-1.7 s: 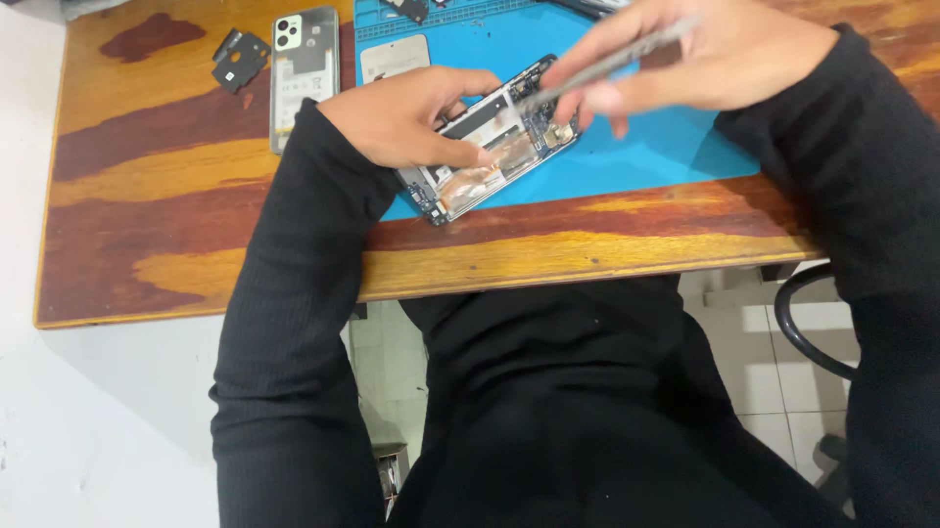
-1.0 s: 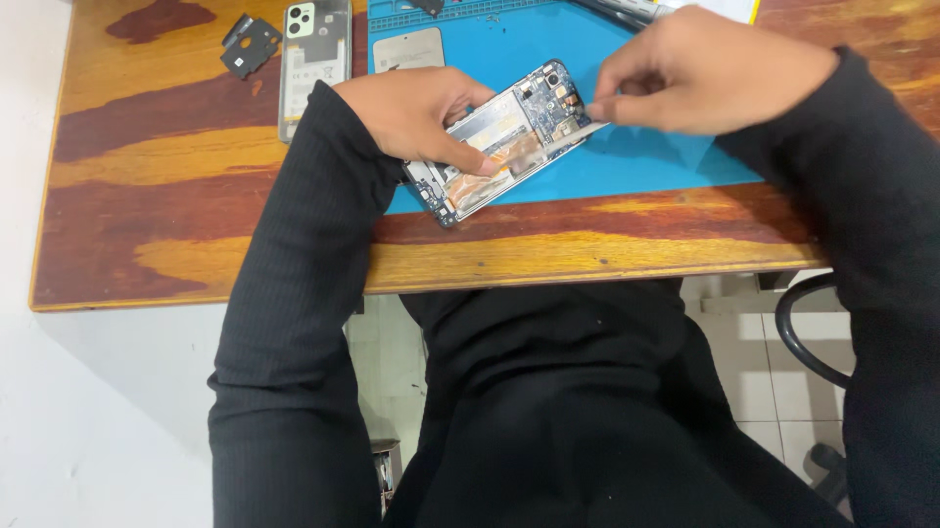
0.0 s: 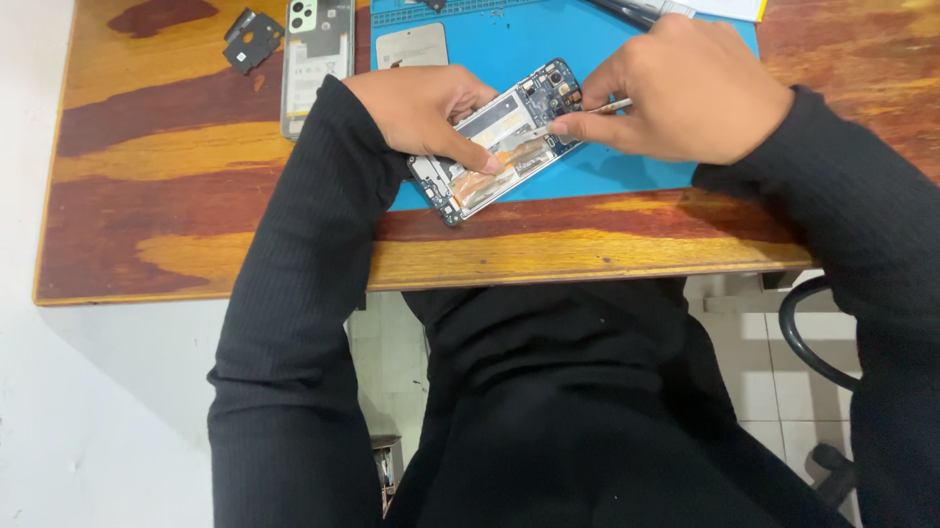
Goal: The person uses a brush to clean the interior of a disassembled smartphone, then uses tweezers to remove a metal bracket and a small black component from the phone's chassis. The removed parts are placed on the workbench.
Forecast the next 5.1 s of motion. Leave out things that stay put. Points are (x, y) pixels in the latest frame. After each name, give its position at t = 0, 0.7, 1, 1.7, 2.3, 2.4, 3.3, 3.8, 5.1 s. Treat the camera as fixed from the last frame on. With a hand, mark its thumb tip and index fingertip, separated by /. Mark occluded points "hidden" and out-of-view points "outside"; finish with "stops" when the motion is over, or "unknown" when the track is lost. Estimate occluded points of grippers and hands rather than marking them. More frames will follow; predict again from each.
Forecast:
thin metal pry tool: (585, 116) (589, 114) (590, 116) (593, 116) (593, 119) (605, 101) (597, 107) (601, 104) (593, 112)
right hand: (573, 134)/(601, 104) (573, 136)/(606, 105) (573, 134)/(606, 102) (589, 133)/(626, 99) (586, 133)/(629, 109) (596, 124)/(641, 107) (589, 123)/(632, 106) (589, 120)/(636, 102) (587, 125)/(641, 111)

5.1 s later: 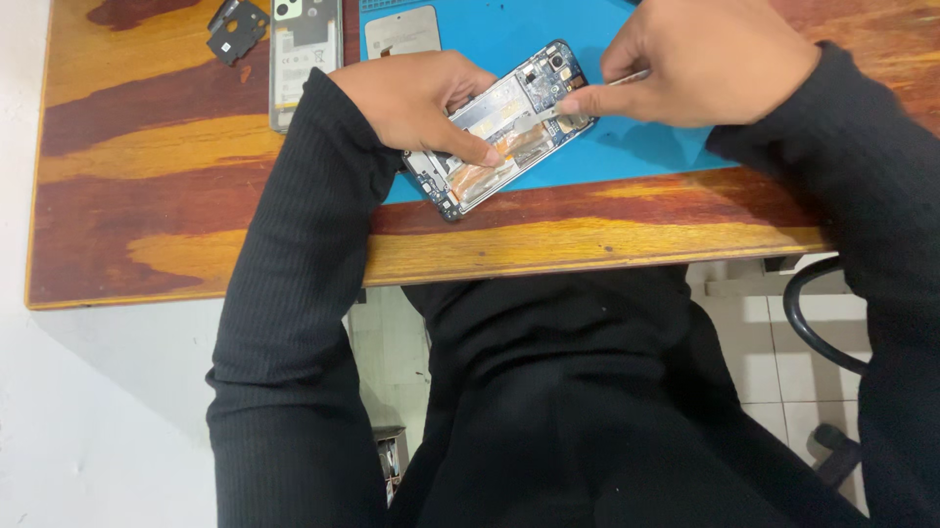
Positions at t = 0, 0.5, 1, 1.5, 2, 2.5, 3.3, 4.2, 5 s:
right hand: (586, 109)/(641, 93) (588, 106)/(642, 92) (583, 112)/(636, 93) (579, 110)/(628, 85) (583, 111)/(637, 98) (576, 114)/(627, 90) (573, 118)/(625, 87) (569, 127)/(618, 97) (577, 120)/(633, 99)

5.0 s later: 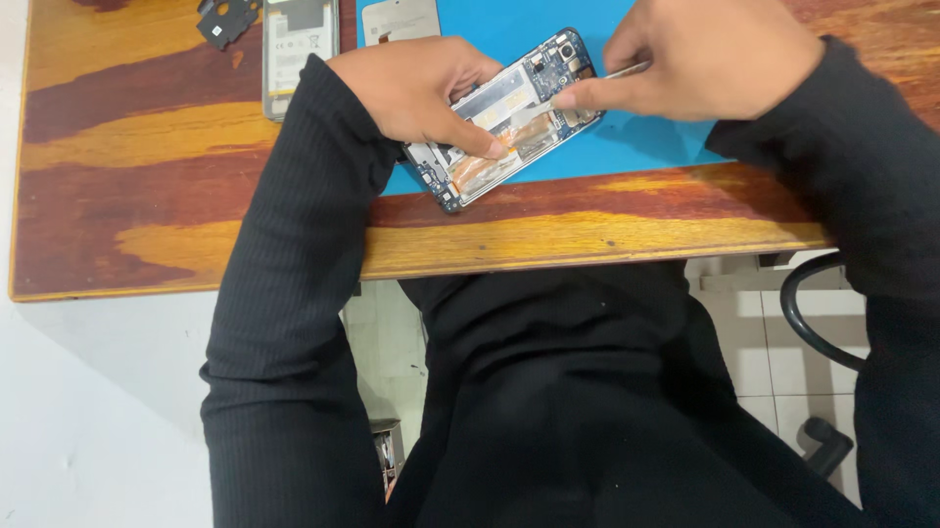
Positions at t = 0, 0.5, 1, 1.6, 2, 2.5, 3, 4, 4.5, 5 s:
disassembled smartphone chassis: (502, 122) (504, 122) (504, 121) (505, 121) (505, 121) (507, 121) (507, 121) (525, 96) (548, 85) (550, 84)
thin metal pry tool: (590, 88) (581, 93) (584, 90) (587, 90) (582, 94) (592, 92) (577, 103) (600, 63) (609, 54) (594, 64)
left hand: (501, 159)/(502, 123) (498, 156)/(502, 125) (497, 160)/(503, 123) (496, 158)/(501, 122) (495, 159)/(499, 124) (497, 160)/(503, 123) (496, 159)/(500, 125) (496, 128)/(513, 47) (520, 113)/(544, 22) (522, 111)/(543, 20)
right hand: (577, 112)/(634, 91) (568, 114)/(613, 82) (564, 119)/(611, 81) (566, 121)/(619, 83) (567, 125)/(620, 89) (573, 124)/(626, 88) (564, 131)/(615, 93) (584, 84)/(611, 56) (601, 74)/(631, 41) (576, 82)/(636, 52)

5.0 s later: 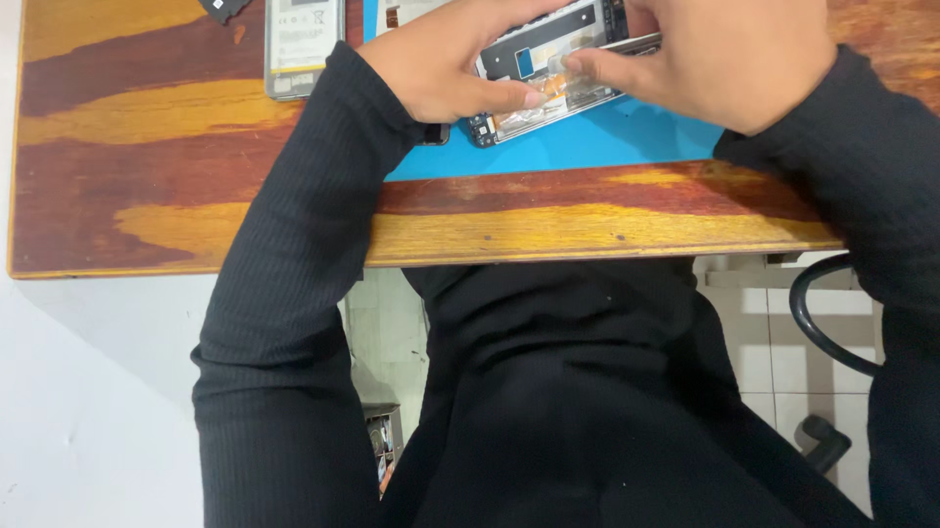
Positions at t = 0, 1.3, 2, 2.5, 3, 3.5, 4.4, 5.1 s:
disassembled smartphone chassis: (562, 69) (565, 68) (574, 65) (581, 58) (581, 59) (583, 57) stops
thin metal pry tool: (609, 50) (625, 46) (623, 45) (627, 40) (632, 36) (620, 43) (638, 35) (629, 43)
left hand: (532, 96)/(558, 2) (551, 97)/(568, 39) (549, 95)/(555, 33) (554, 87)/(565, 16) (560, 93)/(569, 41) (559, 88)/(568, 24) (566, 88)/(576, 7) (567, 91)/(551, 51)
right hand: (589, 68)/(653, 38) (590, 66)/(633, 36) (591, 66)/(643, 28) (601, 63)/(651, 25) (601, 64)/(653, 33) (592, 65)/(640, 31) (617, 55)/(673, 28) (614, 63)/(662, 28)

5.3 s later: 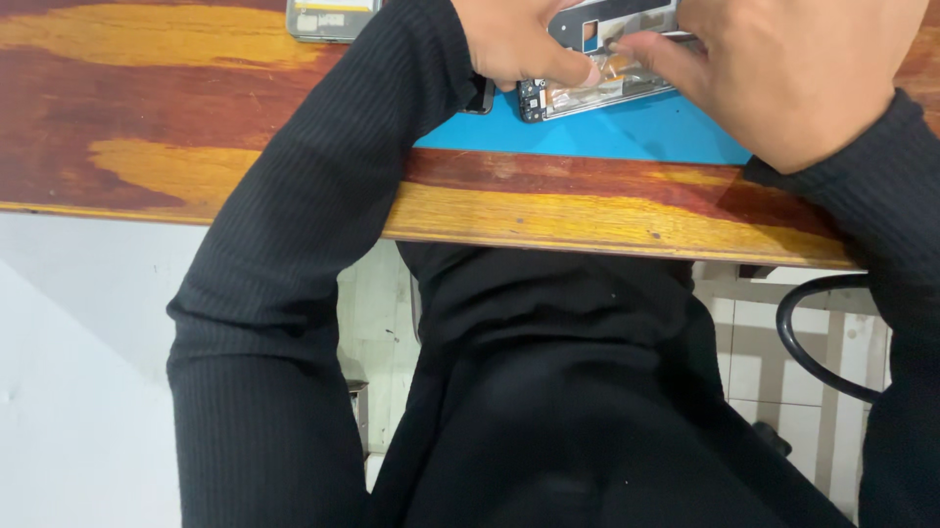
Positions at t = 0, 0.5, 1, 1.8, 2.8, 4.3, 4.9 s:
disassembled smartphone chassis: (617, 50) (611, 50) (604, 53) (615, 51) (599, 57) (592, 58) (592, 64)
thin metal pry tool: (662, 40) (654, 39) (636, 43) (661, 33) (646, 32) (603, 75) (591, 112)
left hand: (597, 78)/(578, 33) (589, 77)/(605, 25) (576, 84)/(592, 42) (586, 78)/(577, 28) (573, 81)/(572, 27) (569, 85)/(576, 33) (570, 84)/(561, 45)
right hand: (644, 54)/(703, 35) (622, 50)/(690, 30) (601, 56)/(646, 28) (638, 53)/(689, 24) (622, 55)/(676, 38) (609, 78)/(597, 41) (632, 69)/(597, 36)

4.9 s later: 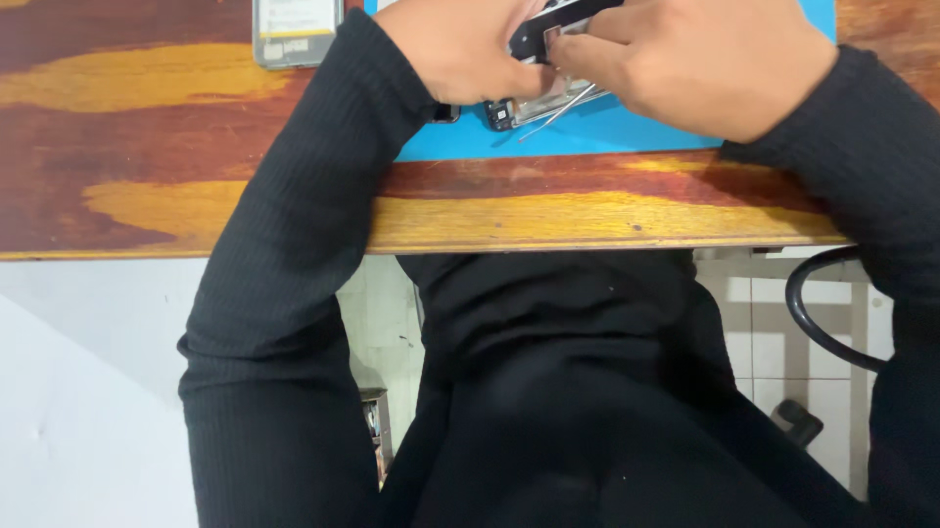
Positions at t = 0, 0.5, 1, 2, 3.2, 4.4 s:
thin metal pry tool: (570, 106) (574, 125) (660, 16) (563, 133) (557, 119) hidden
right hand: (607, 58)/(567, 29) (603, 57)/(582, 21) (625, 30)/(606, 26) (603, 48)/(576, 26) (596, 59)/(564, 33) unknown

